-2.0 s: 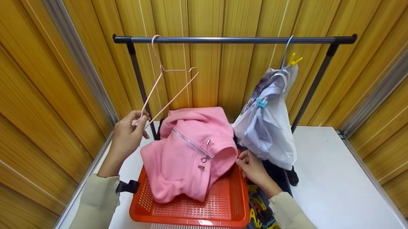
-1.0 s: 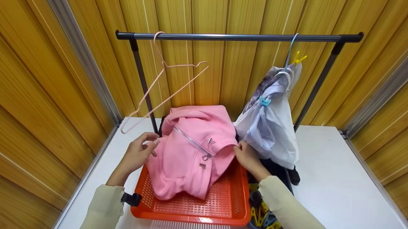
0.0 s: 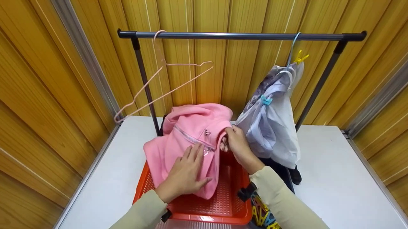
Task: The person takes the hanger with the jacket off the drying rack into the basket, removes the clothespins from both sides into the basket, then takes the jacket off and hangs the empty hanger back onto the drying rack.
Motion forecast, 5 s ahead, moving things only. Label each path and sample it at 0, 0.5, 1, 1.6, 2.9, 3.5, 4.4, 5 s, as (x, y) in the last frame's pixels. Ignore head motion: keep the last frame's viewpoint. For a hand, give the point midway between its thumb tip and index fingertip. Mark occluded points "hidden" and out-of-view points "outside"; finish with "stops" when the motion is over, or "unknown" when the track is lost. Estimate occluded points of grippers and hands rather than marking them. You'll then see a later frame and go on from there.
pink zip jacket: (190, 143) (190, 141) (194, 138) (195, 132) (198, 125) (203, 128) (196, 126) (196, 119)
left hand: (210, 163) (197, 169) (175, 176) (175, 155) (207, 122) (207, 134) (208, 124) (197, 98)
right hand: (228, 133) (237, 127) (248, 123) (243, 121) (209, 129) (227, 120) (209, 123) (193, 147)

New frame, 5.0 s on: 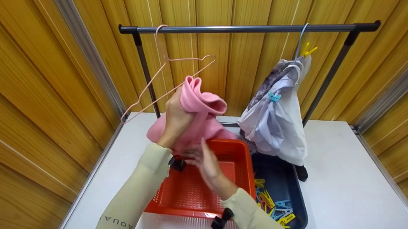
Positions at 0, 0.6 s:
right hand: (197, 144) (188, 127)

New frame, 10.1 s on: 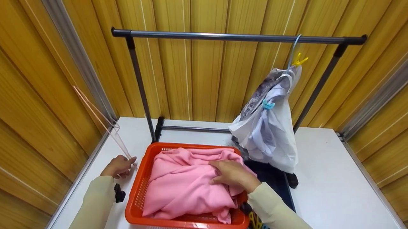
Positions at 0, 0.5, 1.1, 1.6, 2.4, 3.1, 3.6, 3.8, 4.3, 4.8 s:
pink wire hanger: (107, 128) (116, 127) (111, 122) (97, 97) (143, 79) (167, 59) (167, 63) (167, 68) (168, 66) (171, 66)
left hand: (137, 166) (131, 161) (118, 156) (111, 147) (127, 136) (134, 108) (135, 108) (135, 111) (139, 115) (179, 119)
right hand: (213, 178) (212, 177) (213, 178) (212, 178) (212, 177) (212, 177) (214, 176) (214, 176) (219, 171) (226, 165)

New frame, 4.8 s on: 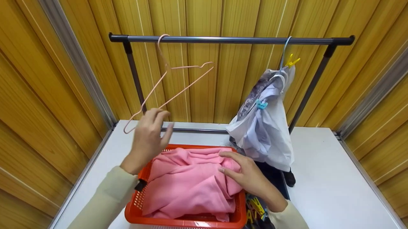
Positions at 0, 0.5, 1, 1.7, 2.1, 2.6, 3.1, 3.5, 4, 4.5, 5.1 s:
grey-white jacket on blue hanger: (265, 120) (265, 120) (265, 120) (265, 120) (269, 117) (267, 116) (259, 111) (247, 107) (239, 108) (232, 112) (231, 116)
yellow clothespin: (291, 62) (291, 62) (291, 62) (291, 62) (291, 62) (291, 61) (286, 51) (271, 44) (261, 44) (251, 47) (252, 54)
left hand: (175, 120) (232, 130) (254, 120) (266, 115) (269, 113) (265, 112) (253, 110) (237, 106) (219, 108) (206, 112) (208, 110)
right hand: (223, 164) (221, 171) (217, 183) (213, 187) (214, 186) (213, 186) (215, 188) (215, 189) (215, 189) (216, 188) (223, 179)

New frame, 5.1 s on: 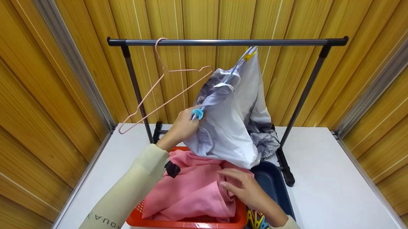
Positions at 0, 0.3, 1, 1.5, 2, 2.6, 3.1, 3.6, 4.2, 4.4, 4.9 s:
grey-white jacket on blue hanger: (229, 118) (230, 119) (229, 123) (230, 126) (231, 128) (231, 131) (233, 133) (234, 135) (236, 139) stops
yellow clothespin: (249, 55) (253, 59) (255, 69) (261, 80) (265, 88) (270, 101) (275, 115) (278, 126) (281, 139) stops
left hand: (206, 112) (205, 115) (204, 122) (204, 126) (204, 131) (205, 136) (206, 140) (208, 143) (210, 148) stops
right hand: (223, 180) (232, 172) (255, 161) (265, 157) (272, 155) (279, 153) (286, 151) (291, 150) (290, 151) (288, 151) (286, 153)

